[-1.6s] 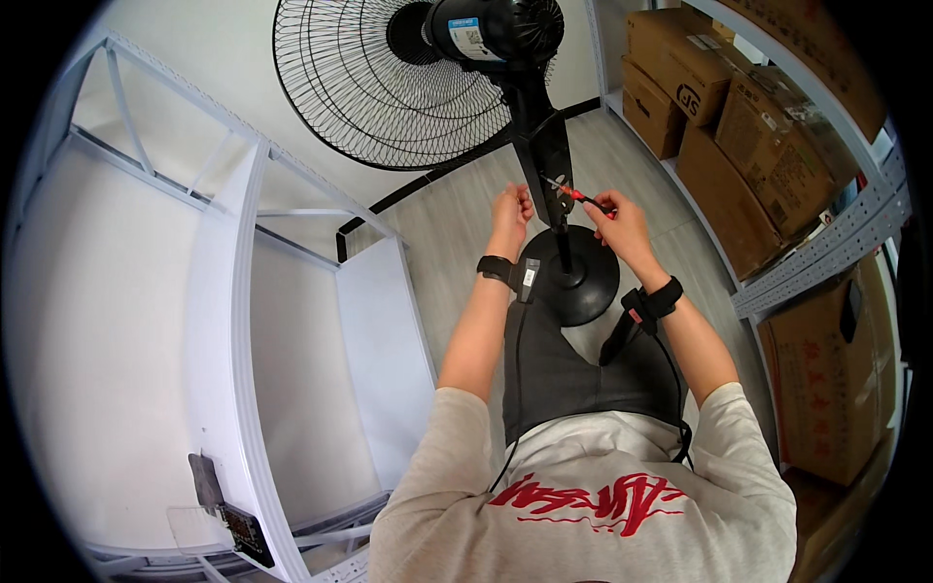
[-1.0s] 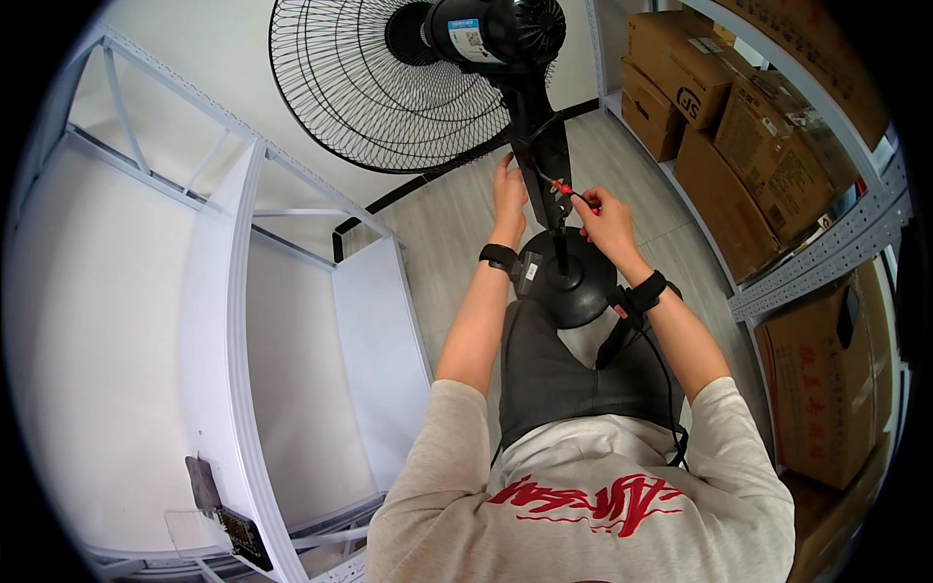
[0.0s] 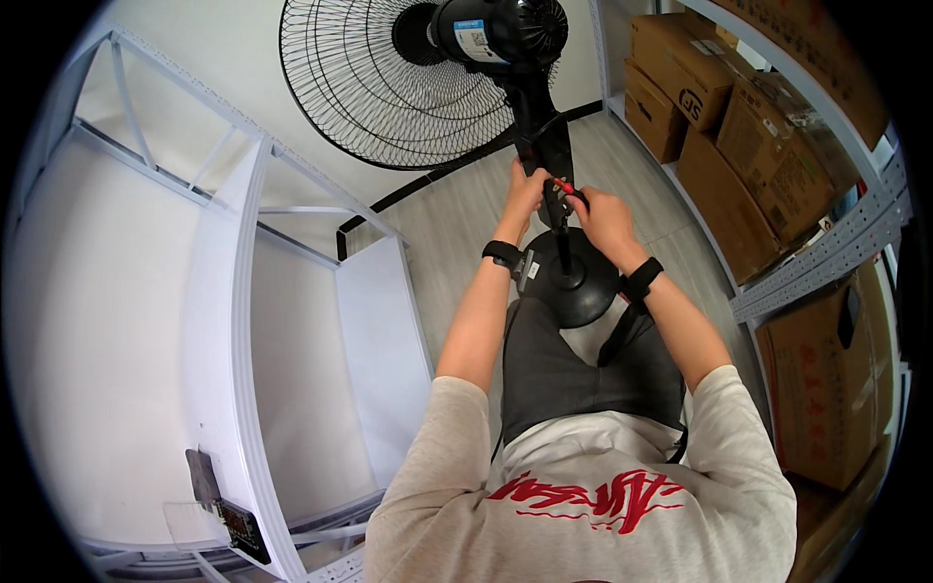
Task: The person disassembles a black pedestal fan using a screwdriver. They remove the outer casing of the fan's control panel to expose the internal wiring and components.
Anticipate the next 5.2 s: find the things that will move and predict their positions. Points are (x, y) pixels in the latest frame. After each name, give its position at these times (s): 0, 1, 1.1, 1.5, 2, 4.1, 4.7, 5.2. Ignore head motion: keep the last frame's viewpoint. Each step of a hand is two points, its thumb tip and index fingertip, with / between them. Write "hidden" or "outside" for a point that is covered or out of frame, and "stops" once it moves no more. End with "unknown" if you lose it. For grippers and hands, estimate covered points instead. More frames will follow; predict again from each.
red and black screwdriver: (569, 189) (576, 195) (576, 189) (576, 191) (576, 192) (603, 172) (591, 164) (592, 165)
left hand: (548, 172)/(531, 155) (567, 166)/(531, 150) (565, 166)/(529, 150) (567, 167)/(531, 150) (568, 169)/(528, 150) (533, 175)/(524, 156) (556, 165)/(532, 149) (557, 166)/(535, 152)
right hand: (571, 199)/(584, 200) (578, 192)/(582, 205) (576, 193)/(586, 195) (579, 192)/(586, 199) (580, 192)/(586, 200) (609, 178)/(617, 188) (598, 169)/(604, 176) (600, 164)/(597, 190)

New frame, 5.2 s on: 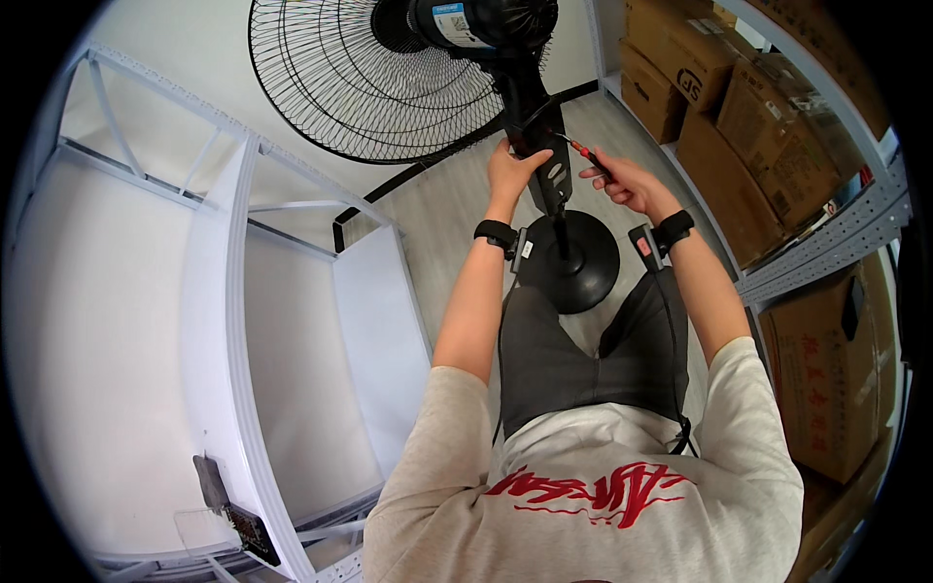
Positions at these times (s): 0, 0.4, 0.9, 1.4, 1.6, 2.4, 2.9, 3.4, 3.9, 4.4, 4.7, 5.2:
red and black screwdriver: (585, 152) (583, 150) (587, 152) (589, 149) (587, 154) (587, 155) (591, 151) (589, 154) (594, 160) (589, 212) (578, 232) (576, 241)
left hand: (548, 154)/(525, 139) (548, 153)/(526, 138) (550, 153)/(527, 140) (551, 154)/(528, 141) (548, 154)/(525, 140) (549, 155)/(525, 139) (550, 154)/(527, 137) (549, 155)/(525, 141) (547, 154)/(522, 140) (537, 180)/(549, 200) (539, 201)/(549, 216) (532, 213)/(541, 224)
right hand: (593, 150)/(591, 177) (591, 156)/(600, 169) (592, 153)/(599, 172) (593, 149)/(603, 159) (590, 152)/(598, 170) (591, 156)/(596, 169) (595, 150)/(600, 164) (590, 161)/(601, 172) (600, 174)/(611, 174) (591, 223)/(601, 221) (580, 243)/(590, 239) (582, 250)/(594, 244)

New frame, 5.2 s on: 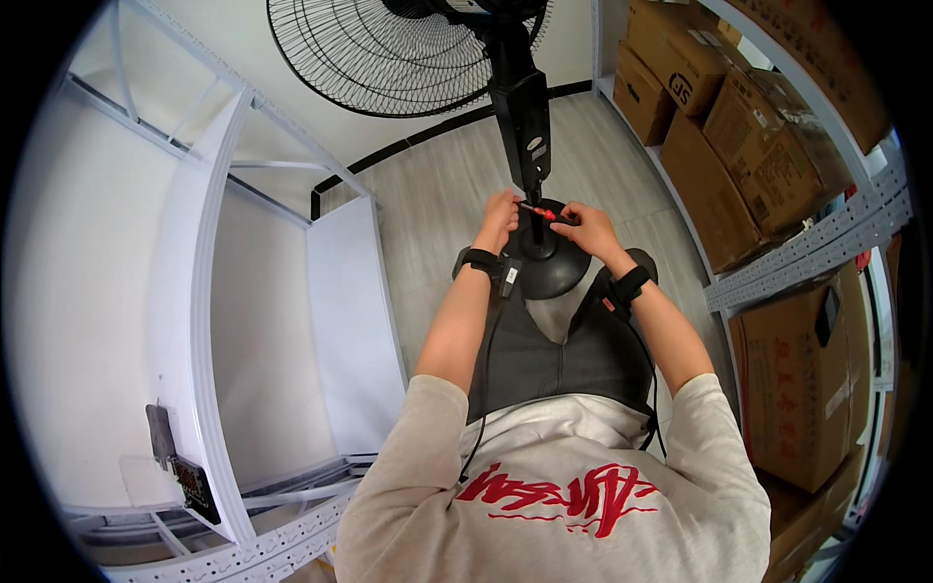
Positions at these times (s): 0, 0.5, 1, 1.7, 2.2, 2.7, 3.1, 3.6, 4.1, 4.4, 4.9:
red and black screwdriver: (550, 216) (560, 193) (552, 191) (550, 188) (550, 188) (553, 187) (555, 193) stops
left hand: (508, 187)/(517, 199) (509, 185)/(507, 172) (533, 181)/(512, 161) (532, 179)/(514, 162) (529, 177)/(513, 161) (530, 177)/(514, 161) (530, 178)/(515, 163) (536, 183)/(526, 180) (544, 186)/(559, 196) (548, 187)/(564, 194) (553, 191)/(560, 207)
right hand: (555, 225)/(568, 221) (564, 198)/(571, 206) (557, 192)/(559, 203) (555, 193)/(560, 192) (553, 195)/(561, 193) (555, 193)/(561, 193) (560, 190)/(557, 208) (554, 194)/(559, 209) (564, 191)/(562, 212) (568, 190)/(562, 210) (581, 190)/(568, 213)

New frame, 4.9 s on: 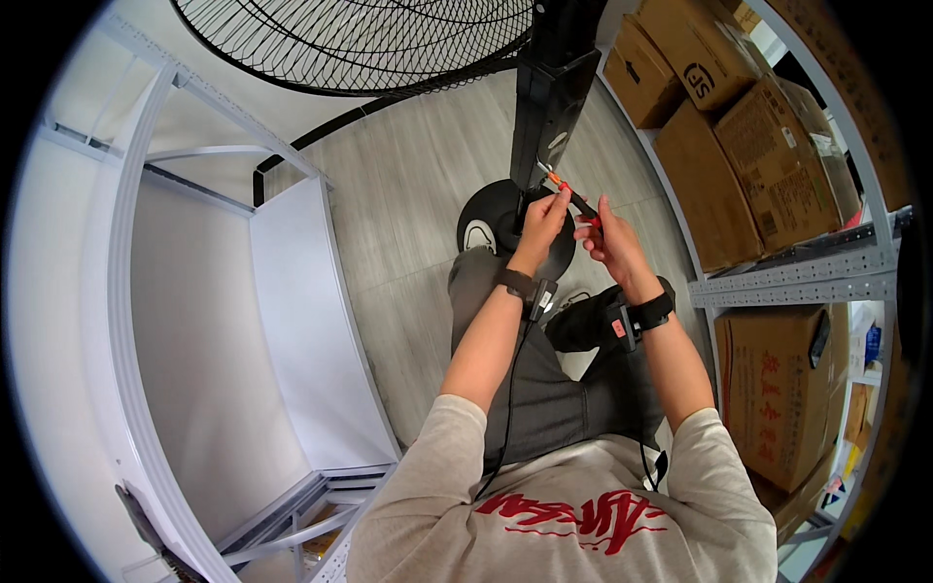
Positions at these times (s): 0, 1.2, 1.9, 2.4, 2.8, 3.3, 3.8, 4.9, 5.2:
red and black screwdriver: (571, 197) (574, 201) (575, 202) (570, 201) (571, 205) (581, 213) (606, 191) (594, 164) (597, 166)
right hand: (603, 196)/(582, 221) (600, 216)/(591, 239) (601, 214)/(590, 236) (593, 219)/(589, 235) (588, 219)/(579, 233) (600, 236)/(592, 240) (622, 214)/(614, 220) (616, 184)/(607, 191) (612, 184)/(610, 184)

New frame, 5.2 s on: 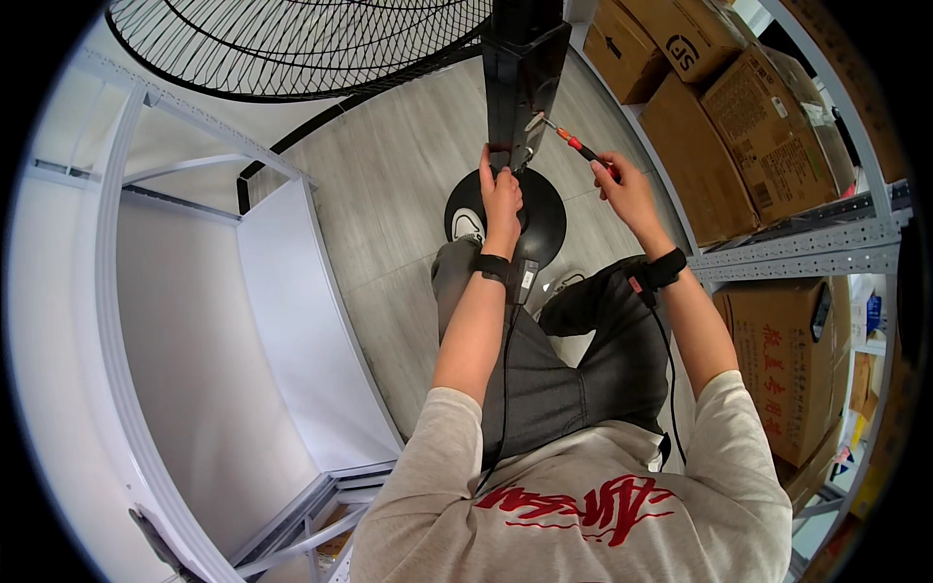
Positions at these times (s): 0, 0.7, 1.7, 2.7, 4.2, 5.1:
right hand: (595, 163)/(593, 163) (589, 149)/(575, 172) (586, 148)/(579, 161) (583, 146)/(578, 157) (584, 148)/(581, 164) (587, 147)/(581, 165)

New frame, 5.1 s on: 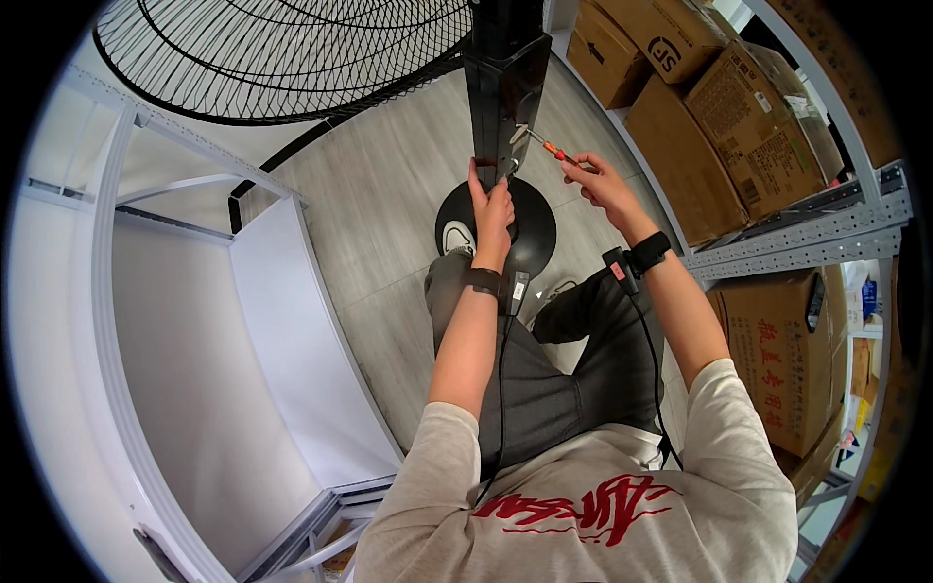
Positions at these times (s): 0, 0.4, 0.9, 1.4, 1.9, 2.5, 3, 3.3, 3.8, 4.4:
red and black screwdriver: (561, 154) (561, 155) (560, 156) (562, 157) (571, 180) (537, 219) (534, 208) (527, 206) stops
left hand: (505, 181)/(476, 162) (506, 183)/(476, 162) (506, 185)/(475, 162) (506, 185)/(474, 162) (490, 186)/(480, 177) (492, 189)/(505, 193) (467, 190)/(477, 185) (479, 191)/(478, 181) (483, 191)/(467, 174) (497, 190)/(476, 169)
right hand: (569, 156)/(565, 174) (567, 158)/(563, 170) (565, 161)/(564, 173) (568, 161)/(566, 173) (579, 187)/(576, 197) (542, 223)/(546, 230) (539, 212)/(542, 219) (533, 210)/(535, 216) (529, 205)/(527, 217) (529, 205)/(524, 229)

